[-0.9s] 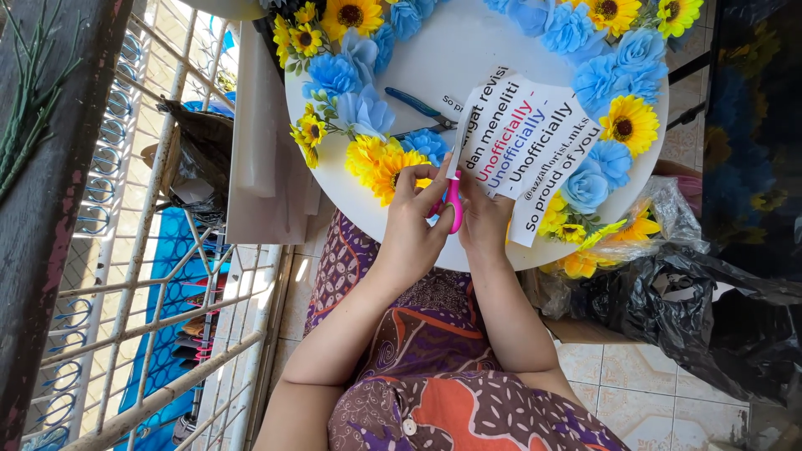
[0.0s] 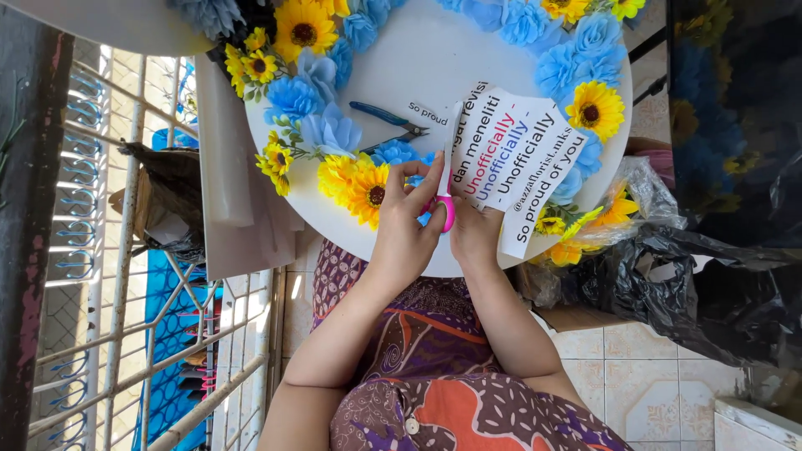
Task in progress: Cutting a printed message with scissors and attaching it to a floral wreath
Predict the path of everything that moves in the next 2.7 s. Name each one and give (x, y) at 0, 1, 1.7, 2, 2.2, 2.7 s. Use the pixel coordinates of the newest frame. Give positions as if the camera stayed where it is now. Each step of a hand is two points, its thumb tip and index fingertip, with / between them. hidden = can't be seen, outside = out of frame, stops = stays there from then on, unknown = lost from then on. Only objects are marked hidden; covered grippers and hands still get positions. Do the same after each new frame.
pink-handled scissors: (446, 185) (430, 173) (427, 141) (425, 133) (429, 121) (434, 124)
white paper sheet with printed messages: (511, 160) (491, 167) (491, 163) (487, 155) stops
left hand: (448, 200)/(441, 153) (442, 196)/(421, 147) (430, 185)/(421, 135) (432, 169)/(420, 120) (436, 156)/(425, 113) (435, 156)/(429, 117)
right hand: (447, 194)/(483, 159) (439, 198)/(468, 167) (428, 192)/(464, 153) (429, 190)/(465, 147) (431, 187)/(468, 144) (432, 182)/(464, 146)

